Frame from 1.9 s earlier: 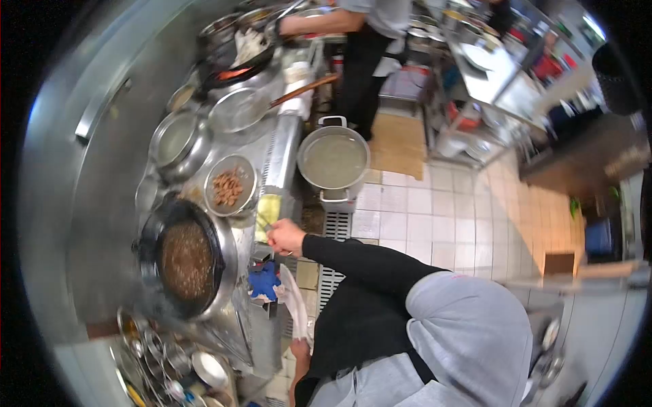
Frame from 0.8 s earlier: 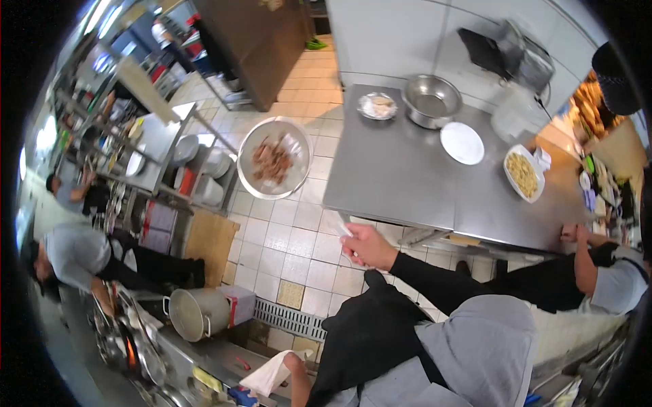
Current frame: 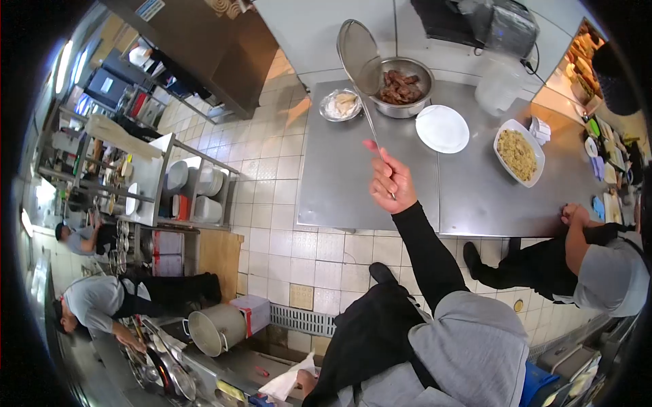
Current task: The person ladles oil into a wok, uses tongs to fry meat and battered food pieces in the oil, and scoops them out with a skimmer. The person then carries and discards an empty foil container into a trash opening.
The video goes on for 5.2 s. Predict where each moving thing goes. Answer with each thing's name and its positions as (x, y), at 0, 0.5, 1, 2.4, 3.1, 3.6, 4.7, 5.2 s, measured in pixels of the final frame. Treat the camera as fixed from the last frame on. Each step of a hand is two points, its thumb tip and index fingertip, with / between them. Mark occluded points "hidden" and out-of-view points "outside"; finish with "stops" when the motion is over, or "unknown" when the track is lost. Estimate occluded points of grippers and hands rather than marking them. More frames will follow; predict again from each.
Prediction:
wire mesh skimmer: (360, 58) (244, 168) (207, 385) (222, 403) stops
white towel: (287, 381) (270, 391) (287, 393) (262, 378) hidden hidden hidden hidden
metal tongs: hidden hidden hidden hidden (422, 174) (399, 172) outside outside
small round floured metal dish: (340, 106) (340, 106) (340, 106) (340, 106) (340, 106) (314, 137) outside outside
battered food piece: hidden hidden hidden hidden (344, 93) (312, 126) outside outside
battered food piece: hidden hidden hidden hidden (343, 103) (319, 139) outside outside
left hand: (298, 364)/(302, 362) (314, 369)/(318, 365) (318, 384)/(323, 381) outside (328, 128)/(329, 133) (309, 154)/(308, 159) outside outside
right hand: (387, 151)/(371, 145) (313, 254)/(312, 252) (237, 388)/(237, 385) (296, 359)/(308, 356) (424, 186)/(408, 195) (414, 197)/(418, 185) outside outside

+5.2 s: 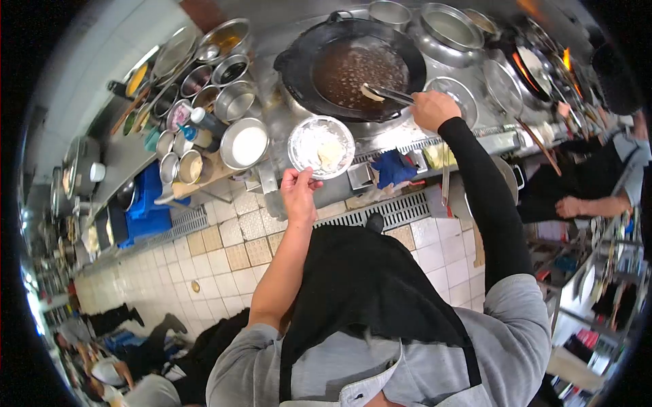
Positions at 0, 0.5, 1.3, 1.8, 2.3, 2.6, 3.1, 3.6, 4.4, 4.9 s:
metal tongs: (392, 96) (375, 116) (366, 75) (340, 85) (346, 78) (371, 76) (323, 120) (358, 86) (312, 92) (349, 69)
small round floured metal dish: (321, 148) (323, 129) (302, 125) (304, 132) (301, 133) (297, 132) (297, 123) stops
battered food piece: (330, 155) (332, 136) (329, 76) (326, 71) (326, 71) (326, 71) hidden hidden hidden hidden
left hand: (307, 168)/(303, 176) (311, 148)/(307, 154) (293, 143)/(288, 150) (293, 149)/(288, 155) (292, 149)/(287, 156) (287, 151)/(283, 158) (292, 144)/(288, 151) stops
right hand: (419, 105)/(423, 107) (414, 118)/(400, 97) (396, 81)/(399, 70) (378, 84)/(371, 69) (389, 80)/(385, 68) (401, 82)/(405, 74) (361, 121)/(355, 104) (389, 90)/(390, 78) (351, 99)/(345, 80) (377, 74)/(381, 64)

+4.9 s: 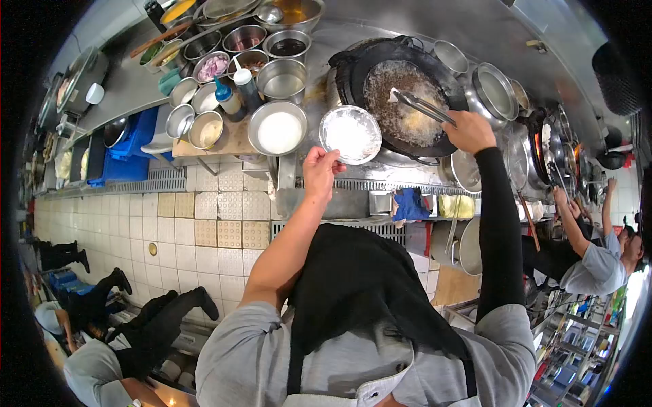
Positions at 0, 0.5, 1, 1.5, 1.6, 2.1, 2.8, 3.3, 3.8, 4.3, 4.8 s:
metal tongs: (424, 107) (401, 140) (429, 118) (420, 107) (395, 102) (375, 156) hidden hidden hidden hidden hidden
small round floured metal dish: (350, 134) (356, 137) (348, 138) (333, 141) (334, 142) (320, 136) (397, 182) (424, 345) outside outside outside
left hand: (337, 151)/(330, 157) (342, 153)/(334, 159) (333, 154)/(326, 159) (317, 160)/(311, 166) (318, 161)/(312, 167) (299, 159)/(294, 156) (368, 188)/(360, 187) (413, 339)/(410, 336) (431, 403)/(430, 400) outside (444, 391)/(445, 389)
right hand: (448, 125)/(452, 116) (438, 155)/(433, 135) (465, 141)/(465, 125) (440, 139)/(446, 128) (417, 145)/(427, 128) (386, 194)/(393, 184) (348, 230)/(359, 222) (425, 375)/(420, 369) outside outside outside

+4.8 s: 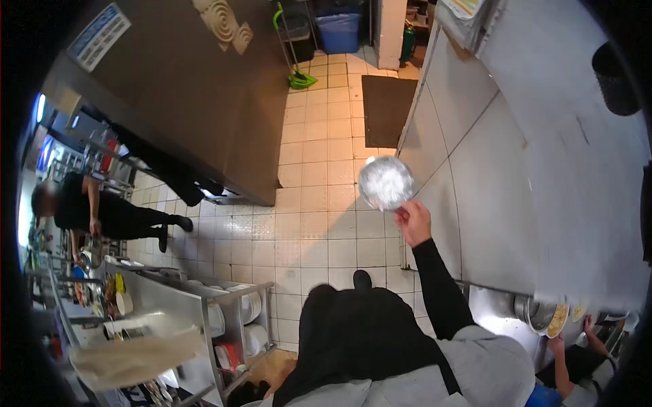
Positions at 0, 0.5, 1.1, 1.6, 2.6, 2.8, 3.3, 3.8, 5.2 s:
small round floured metal dish: (386, 183) (355, 67) (357, 15) outside outside outside outside outside (255, 77)
left hand: (292, 359)/(293, 361) (275, 194)/(276, 197) (285, 98)/(285, 100) (288, 59)/(289, 61) (314, 25)/(317, 26) (318, 22)/(319, 24) (319, 25)/(320, 28) (326, 27)/(327, 30) (380, 79)/(379, 78)
right hand: (405, 204)/(405, 204) (369, 77)/(370, 80) (364, 19)/(365, 20) outside outside outside outside outside (253, 68)/(255, 70)

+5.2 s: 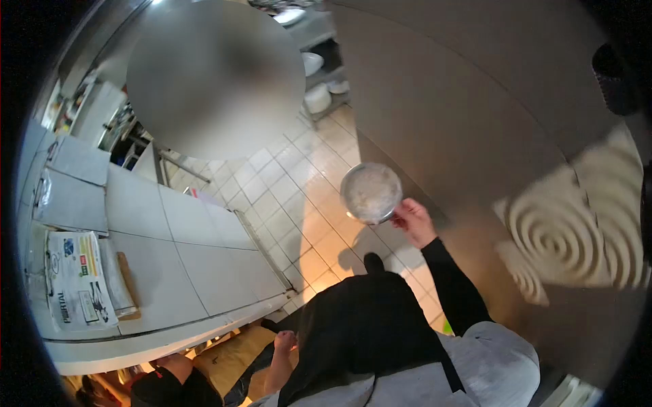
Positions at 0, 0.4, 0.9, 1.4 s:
small round floured metal dish: (371, 193) (288, 183) (242, 89) (218, 111)
left hand: (291, 331)/(295, 334) (293, 299)/(295, 302) (225, 188)/(226, 191) (237, 191)/(234, 193)
right hand: (398, 207)/(396, 208) (303, 182)/(304, 185) (256, 89)/(257, 91) (222, 107)/(224, 108)

